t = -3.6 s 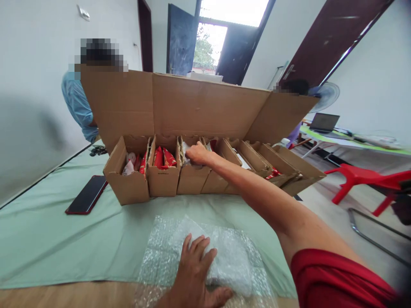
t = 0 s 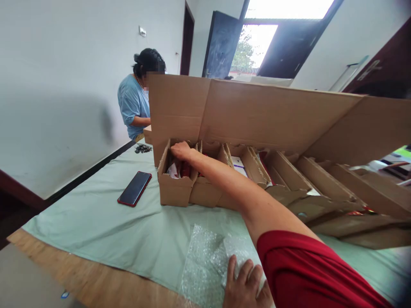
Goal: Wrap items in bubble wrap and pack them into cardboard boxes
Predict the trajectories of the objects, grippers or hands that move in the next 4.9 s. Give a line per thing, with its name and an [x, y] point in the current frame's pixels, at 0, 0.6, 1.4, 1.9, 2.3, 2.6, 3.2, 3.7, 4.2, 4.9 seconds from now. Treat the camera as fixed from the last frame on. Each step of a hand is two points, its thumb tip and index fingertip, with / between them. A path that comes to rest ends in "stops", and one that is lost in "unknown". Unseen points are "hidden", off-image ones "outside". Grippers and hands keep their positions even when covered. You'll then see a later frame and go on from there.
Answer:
pile of bubble wrap sheets: [218, 261] [218, 261] [255, 296] [245, 289] [243, 288] [229, 277] [226, 274] [190, 254] [80, 200] [95, 206]
left hand: outside/[277, 286] [270, 293]/[271, 280] outside/[262, 282] [250, 292]/[225, 251] [252, 297]/[226, 253] [232, 289]/[211, 242] [212, 263]/[204, 256] [188, 291]/[180, 263] [69, 208]/[69, 210] [106, 196]/[99, 179]

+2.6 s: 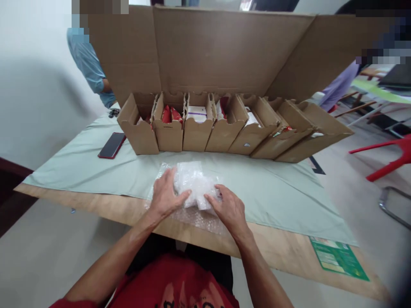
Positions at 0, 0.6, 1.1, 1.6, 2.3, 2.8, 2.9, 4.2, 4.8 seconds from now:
pile of bubble wrap sheets: [193, 190] [191, 189] [151, 177] [31, 153] [55, 155] [65, 153] [67, 153] [119, 139] [119, 139]
smartphone in red case: [112, 145] [112, 145] [112, 145] [112, 145] [113, 143] [116, 140] [115, 140] [121, 136] [123, 147]
left hand: [185, 188]/[173, 167] [172, 177]/[170, 177] [147, 185]/[147, 178] [58, 159]/[60, 163] [88, 150]/[78, 139] [91, 152]/[86, 142] [92, 152]/[87, 143] [92, 151]/[88, 143] [95, 148]/[93, 143]
right hand: [207, 193]/[213, 186] [208, 192]/[213, 186] [164, 180]/[166, 170] [68, 146]/[59, 137] [114, 156]/[111, 150] [120, 151]/[119, 149] [121, 151]/[120, 149] [106, 150]/[112, 141] [116, 163]/[112, 155]

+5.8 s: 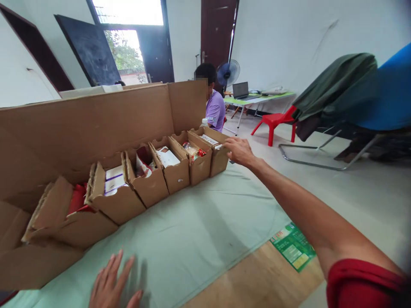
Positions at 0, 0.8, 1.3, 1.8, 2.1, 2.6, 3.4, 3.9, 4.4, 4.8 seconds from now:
cardboard bin with Super Meal carton: [215, 150] [236, 169] [218, 227] [143, 228] [145, 222] [149, 219] [152, 210] [159, 206] [164, 205] [163, 196]
right hand: [229, 152]/[223, 146] [254, 168]/[253, 171] [205, 204]/[211, 212] [168, 190]/[171, 195] [209, 180]/[211, 167] [198, 167]/[199, 164] [182, 188]/[180, 180] [186, 212]/[180, 202] [186, 204]/[181, 195] [194, 182]/[191, 180]

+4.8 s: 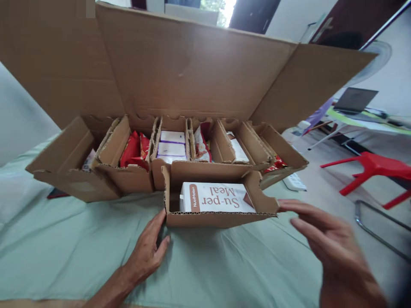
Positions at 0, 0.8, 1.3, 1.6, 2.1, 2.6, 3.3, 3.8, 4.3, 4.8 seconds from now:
right hand: [282, 211]/[274, 204] [191, 194]/[192, 203] [193, 187]/[183, 194] [192, 200]/[186, 206] [187, 199]/[186, 204] [189, 197]/[184, 200] [193, 195]/[182, 191] [192, 204]/[183, 204] [193, 201]/[186, 205] [189, 201]/[191, 194]

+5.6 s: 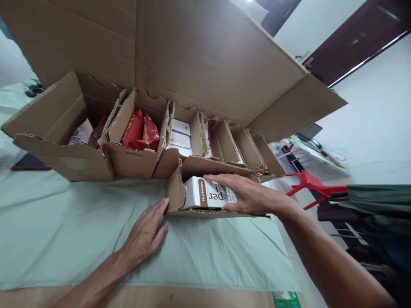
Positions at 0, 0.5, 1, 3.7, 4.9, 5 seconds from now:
right hand: [224, 205]/[203, 175] [225, 205]/[206, 178] [278, 181]/[289, 169] unknown

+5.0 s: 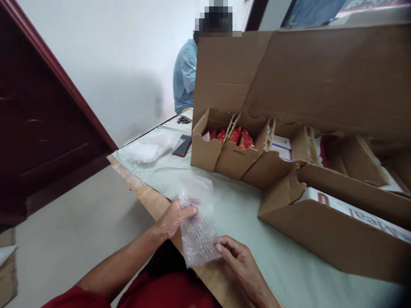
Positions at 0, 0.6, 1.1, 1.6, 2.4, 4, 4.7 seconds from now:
small bubble wrap pouch: [198, 222] [165, 166] [165, 166] [165, 166] [165, 166] [170, 162] [168, 148]
long bubble wrap strip: hidden hidden [131, 126] [138, 153] [152, 181] hidden [302, 272]
left hand: [202, 209]/[201, 209] [152, 156]/[151, 149] [119, 122]/[121, 124] [117, 123]/[121, 134] [162, 141]/[160, 133] [157, 173]/[162, 168] [164, 163]/[159, 154]
right hand: [216, 242]/[213, 251] [203, 218]/[201, 225] [205, 219]/[201, 224] [205, 220]/[201, 223] [207, 216]/[203, 220] unknown

